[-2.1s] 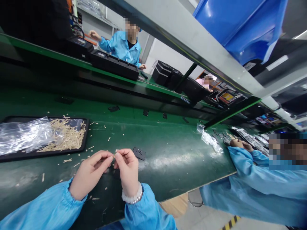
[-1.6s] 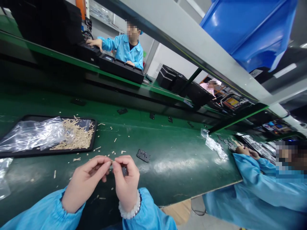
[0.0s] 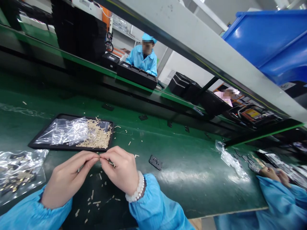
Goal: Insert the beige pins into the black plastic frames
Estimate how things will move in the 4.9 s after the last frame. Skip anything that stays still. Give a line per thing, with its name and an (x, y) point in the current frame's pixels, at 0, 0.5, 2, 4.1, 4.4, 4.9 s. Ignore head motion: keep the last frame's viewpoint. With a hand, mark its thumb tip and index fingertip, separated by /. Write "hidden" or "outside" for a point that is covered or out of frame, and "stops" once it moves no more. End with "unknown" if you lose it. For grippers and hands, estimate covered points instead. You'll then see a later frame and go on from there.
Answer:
black plastic frame: (143, 118) (143, 118) hidden (166, 125) (182, 130) (182, 130)
small amber adhesive strip: (99, 155) (98, 154) (160, 176) (157, 181) (161, 180) (154, 184)
left hand: (96, 159)/(97, 158) (97, 155)/(97, 156) (155, 121)/(153, 118) (162, 119)/(158, 117) (139, 183)/(143, 174) (120, 179)/(136, 172)
right hand: (101, 157)/(96, 159) (110, 147)/(108, 150) (161, 175)/(158, 180) (159, 180)/(153, 187) (163, 178)/(159, 187) (156, 185)/(153, 189)

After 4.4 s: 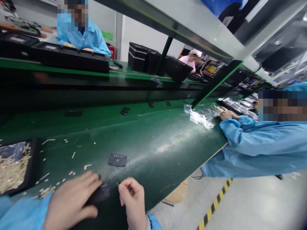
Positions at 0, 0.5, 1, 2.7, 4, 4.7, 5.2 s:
black plastic frame: (100, 194) (63, 216) hidden outside outside outside outside
small amber adhesive strip: (118, 184) (86, 211) outside outside hidden hidden hidden
left hand: (99, 196)/(103, 182) outside/(57, 208) unknown
right hand: (117, 182)/(119, 192) (84, 214)/(90, 216) outside outside outside outside outside

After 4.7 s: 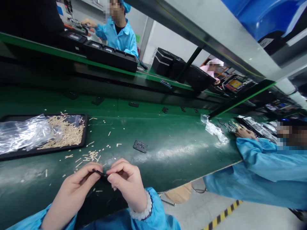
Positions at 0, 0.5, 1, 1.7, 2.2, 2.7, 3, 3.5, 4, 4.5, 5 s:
black plastic frame: (100, 174) (99, 178) (100, 184) (130, 106) (138, 100) stops
black plastic frame: (133, 104) (133, 104) (133, 104) (133, 104) (144, 102) (137, 131) (131, 160) (122, 154) (129, 161) stops
small amber adhesive strip: hidden hidden hidden hidden hidden hidden hidden hidden (96, 162) (87, 169) (84, 171)
left hand: (104, 171)/(102, 175) (100, 174)/(100, 182) (97, 178)/(98, 186) (111, 150)/(112, 140) (114, 145)/(116, 142) (118, 143)/(119, 143) (119, 143)/(117, 148) (114, 147)/(113, 151) (93, 165)/(93, 162) (86, 172)/(86, 174) (79, 172)/(81, 175)
right hand: (101, 180)/(104, 177) (95, 192)/(109, 189) (100, 201)/(111, 189) (128, 109)/(128, 112) (142, 105)/(144, 103) (140, 115)/(139, 117) (129, 164)/(127, 163) (116, 152)/(115, 150) (99, 161)/(98, 167) (92, 169)/(89, 172) (99, 161)/(95, 167)

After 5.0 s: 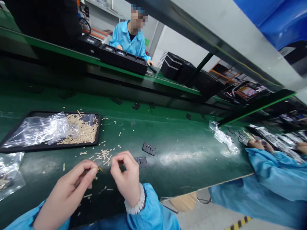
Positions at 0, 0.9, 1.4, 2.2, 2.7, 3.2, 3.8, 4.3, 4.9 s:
black plastic frame: (140, 163) (140, 163) (140, 163) (140, 162) (137, 172) (99, 170) (102, 171) (106, 170) (103, 170)
small amber adhesive strip: (100, 169) (98, 172) (95, 168) (162, 161) (149, 170) (109, 183) (105, 186) (108, 185) (110, 185)
left hand: (96, 169)/(96, 172) (89, 177)/(95, 174) (92, 169)/(93, 169) (135, 167)/(136, 158) (125, 175)/(125, 157) (107, 160)/(100, 160) (110, 162)/(101, 163) (114, 163)/(105, 162) (99, 160)/(98, 160)
right hand: (114, 161)/(110, 166) (101, 171)/(96, 176) (108, 164)/(104, 167) (161, 160)/(159, 169) (152, 170)/(148, 177) (110, 183)/(114, 189) (106, 187)/(110, 191) (108, 187)/(110, 193) (113, 185)/(109, 189)

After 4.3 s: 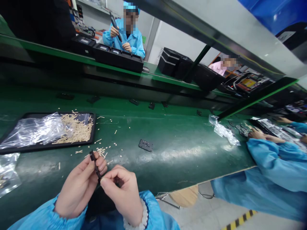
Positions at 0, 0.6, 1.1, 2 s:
black plastic frame: (95, 166) (93, 166) (98, 167) (106, 168)
left hand: (105, 159)/(98, 158) (92, 157)/(90, 157) unknown
right hand: (100, 183)/(102, 189) (104, 181)/(100, 185) (103, 186)/(96, 181) (106, 171)/(107, 171)

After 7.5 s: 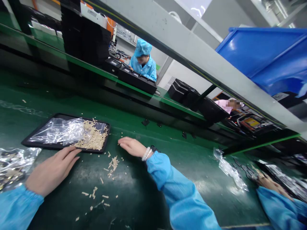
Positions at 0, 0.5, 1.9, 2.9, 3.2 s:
black plastic frame: (154, 149) (154, 149) (154, 149) (158, 148) (156, 158)
black plastic frame: hidden hidden (144, 154) (136, 159) (136, 159)
left hand: (77, 159)/(79, 152) (74, 147)/(85, 144) (142, 160)/(145, 154) (121, 150)/(121, 149) (102, 181)/(111, 171)
right hand: (119, 145)/(115, 144) (113, 140)/(109, 137) (132, 173)/(131, 166) (161, 150)/(157, 148) (162, 149)/(158, 149)

